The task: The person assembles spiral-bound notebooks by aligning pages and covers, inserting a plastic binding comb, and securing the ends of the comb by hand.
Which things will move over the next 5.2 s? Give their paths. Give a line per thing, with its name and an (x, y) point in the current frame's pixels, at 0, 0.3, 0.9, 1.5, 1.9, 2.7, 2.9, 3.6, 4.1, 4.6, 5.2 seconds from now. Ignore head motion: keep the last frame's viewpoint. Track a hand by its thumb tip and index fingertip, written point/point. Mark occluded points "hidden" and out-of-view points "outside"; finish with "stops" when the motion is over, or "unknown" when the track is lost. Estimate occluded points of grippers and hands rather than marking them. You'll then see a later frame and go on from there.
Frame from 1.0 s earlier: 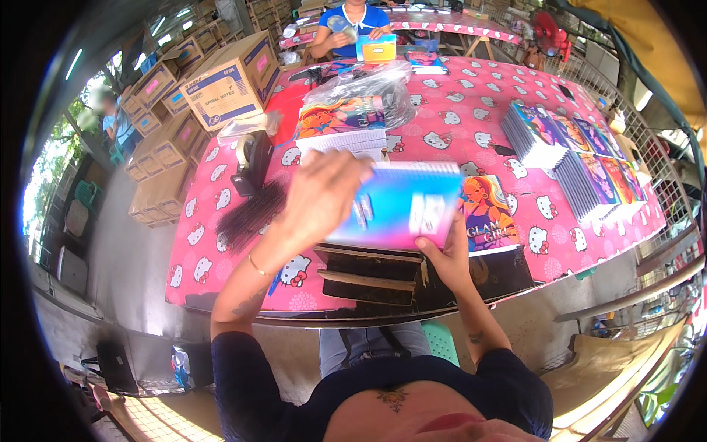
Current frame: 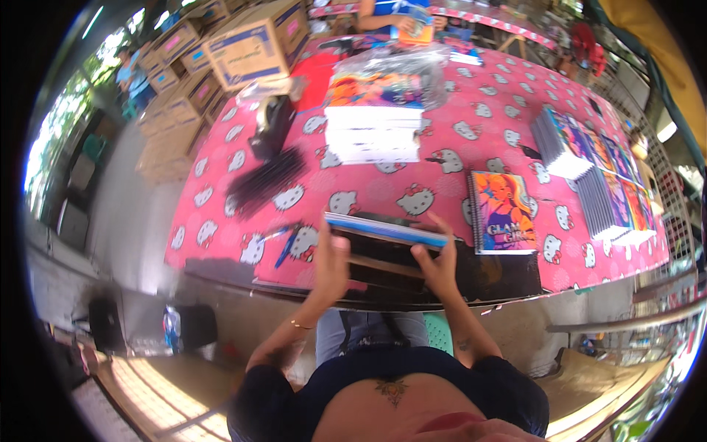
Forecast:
Glam Girl notebook with blue-pink back: (387, 232) (396, 226) (403, 224) (401, 223) (401, 224) (400, 226) (393, 226) (390, 226) (391, 225) (388, 226) (404, 226)
black spiral binding coil: hidden hidden (310, 220) (301, 220) (327, 212) (310, 226) (315, 222) (310, 223) (312, 220) (319, 220) (355, 216)
left hand: (332, 231)/(324, 209) (287, 184)/(282, 173) (328, 216)/(326, 205) (345, 229)/(339, 214) (370, 251)/(337, 213) (357, 221)/(354, 212) (362, 237)/(353, 218) (362, 228)/(356, 214) (357, 226)/(350, 212) (381, 246)/(348, 206) (378, 229)/(367, 179)
right hand: (417, 245)/(434, 216) (421, 233)/(430, 220) (356, 221)/(356, 211) (369, 223)/(366, 213) (367, 222)/(364, 213) (400, 229)/(392, 214) (399, 230)/(390, 217) (402, 230)/(392, 215) (400, 228)/(389, 213) (398, 228)/(389, 212) (415, 226)/(407, 217)

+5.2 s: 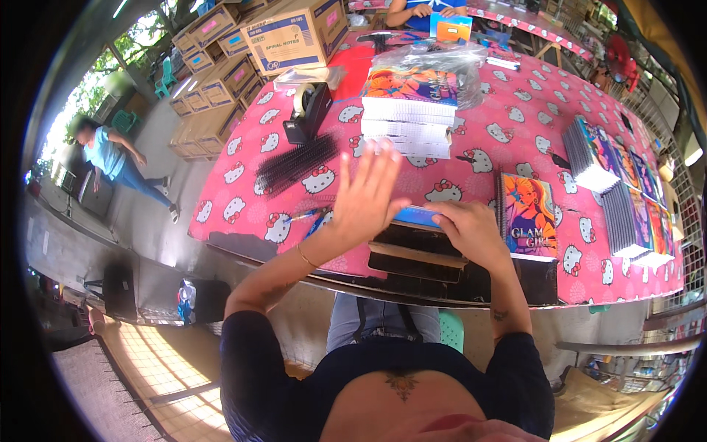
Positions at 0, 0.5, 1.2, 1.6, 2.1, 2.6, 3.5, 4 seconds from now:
Glam Girl notebook with blue-pink back: (429, 219) (435, 222) (402, 221) (398, 213) (406, 215) (412, 213) (529, 214) (534, 216)
Glam Girl notebook with blue-pink back: (411, 86) (411, 86) (411, 86) (411, 86) (411, 86) (411, 86) (415, 86) (457, 200)
black spiral binding coil: (381, 204) (410, 210) (406, 210) (404, 206) (403, 206) (404, 208) (499, 211) hidden
left hand: (403, 220)/(396, 169) (421, 215)/(414, 162) (437, 262)/(442, 218) (442, 246)/(446, 198) (440, 224)/(441, 202) (432, 222)/(433, 211) (402, 108)/(410, 94) (439, 182)/(460, 164)
right hand: (438, 219)/(432, 209) (438, 226)/(435, 193) (452, 223)/(454, 207) (444, 228)/(441, 220) (441, 232)/(439, 220) (451, 219)/(457, 209) (545, 221)/(559, 210) (457, 229)/(465, 209)

